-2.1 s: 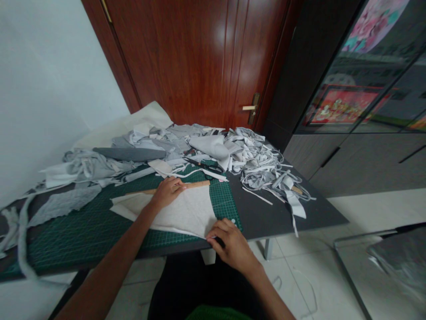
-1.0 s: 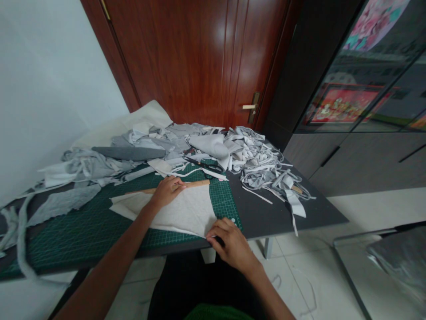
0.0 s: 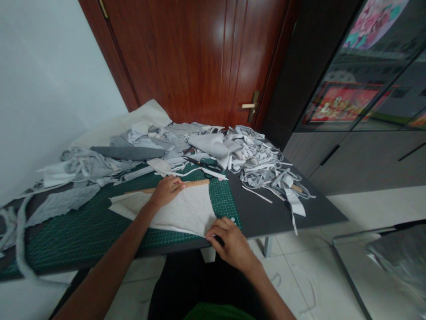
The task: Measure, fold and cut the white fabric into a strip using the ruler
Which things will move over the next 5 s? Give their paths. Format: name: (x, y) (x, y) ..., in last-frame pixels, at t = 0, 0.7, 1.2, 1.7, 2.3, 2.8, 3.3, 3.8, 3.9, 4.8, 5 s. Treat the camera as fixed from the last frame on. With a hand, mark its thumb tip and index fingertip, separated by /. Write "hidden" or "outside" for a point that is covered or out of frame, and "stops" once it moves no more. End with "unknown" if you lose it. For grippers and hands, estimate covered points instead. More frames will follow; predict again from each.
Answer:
right hand: (208, 238)/(207, 240) (208, 238)/(207, 240) (208, 238)/(207, 240) (208, 238)/(208, 240) (208, 238)/(208, 240) (209, 238)/(208, 240) (208, 238)/(207, 241) (202, 240)/(195, 231) (188, 244)/(179, 230) (160, 245)/(151, 241) (162, 244)/(151, 242)

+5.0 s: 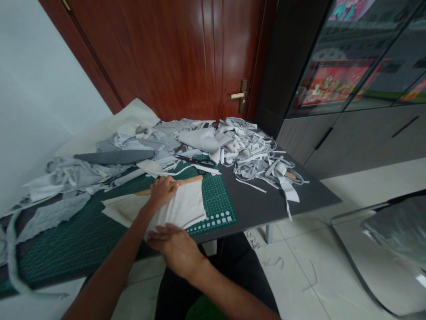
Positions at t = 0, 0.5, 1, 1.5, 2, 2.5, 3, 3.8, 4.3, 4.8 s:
wooden ruler: (163, 188) (163, 189) (164, 189) (163, 189) (163, 189) (164, 189) (164, 188) (160, 182) (164, 195) (169, 214)
left hand: (177, 185)/(174, 185) (176, 186)/(175, 185) (179, 186)/(175, 186) (180, 185)/(175, 186) (180, 185)/(176, 185) (180, 185)/(177, 185) (176, 183)/(176, 184) (167, 182)/(166, 185) unknown
right hand: (156, 247)/(145, 246) (163, 244)/(157, 237) (205, 225)/(204, 225) (187, 231)/(186, 220) (192, 240)/(186, 226) (202, 246)/(188, 239) (203, 247)/(189, 239) (200, 245)/(189, 238) stops

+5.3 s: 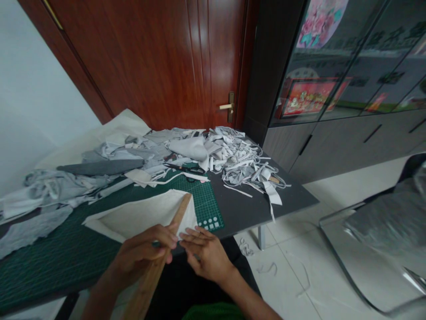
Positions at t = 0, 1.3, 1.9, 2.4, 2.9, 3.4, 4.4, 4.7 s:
wooden ruler: (162, 252) (171, 246) (180, 240) (179, 240) (185, 237) (187, 235) stops
left hand: (162, 250)/(168, 258) (172, 250)/(173, 258) (180, 245)/(184, 253) (180, 247)/(183, 254) (184, 243)/(190, 247) (186, 243)/(191, 248) stops
right hand: (185, 254)/(176, 246) (186, 254)/(177, 246) (188, 258)/(178, 245) (190, 257)/(179, 244) (187, 264)/(181, 248) (193, 264)/(185, 248) (193, 228)/(192, 220) (193, 246)/(189, 240)

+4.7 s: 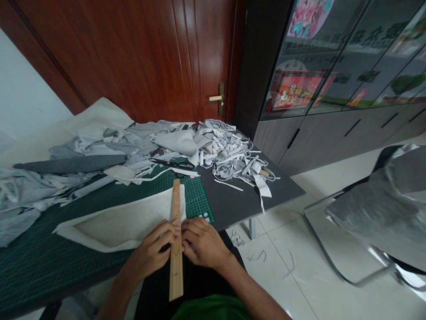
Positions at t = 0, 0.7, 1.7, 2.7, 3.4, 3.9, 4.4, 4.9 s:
white fabric piece: (130, 220) (131, 223) (132, 219) (131, 215) (129, 216) (122, 224) stops
wooden ruler: (176, 233) (173, 234) (162, 247) (181, 234) (176, 234) (176, 241) (175, 236) (175, 232)
left hand: (175, 240)/(178, 247) (173, 243)/(179, 245) (160, 256)/(168, 251) (172, 238)/(183, 221) (164, 238)/(179, 212) (165, 246)/(178, 218) (165, 239)/(175, 212) (166, 237)/(175, 212)
right hand: (181, 246)/(176, 240) (184, 248)/(176, 233) (172, 184)/(172, 184) (182, 186)/(177, 182) (185, 231)/(174, 223) (181, 247)/(170, 238) (183, 245)/(171, 239) (186, 245)/(173, 238)

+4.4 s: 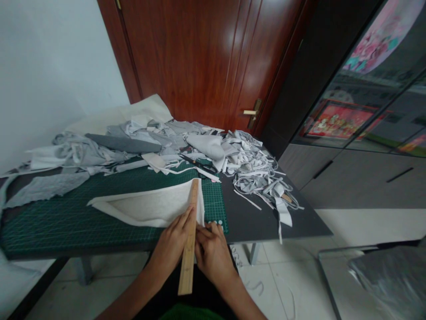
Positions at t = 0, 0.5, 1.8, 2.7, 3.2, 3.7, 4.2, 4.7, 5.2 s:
wooden ruler: (190, 231) (191, 227) (194, 225) (198, 222) stops
left hand: (180, 230)/(196, 208) (182, 229)/(195, 208) (184, 226)/(197, 206) (189, 225)/(200, 208) (198, 220)/(201, 211) stops
right hand: (196, 242)/(187, 233) (199, 243)/(189, 232) (204, 243)/(199, 226) (202, 268)/(197, 230) (212, 252)/(198, 243) (214, 252)/(201, 241) (212, 255)/(200, 244) (214, 253)/(200, 244) (215, 199)/(209, 194)

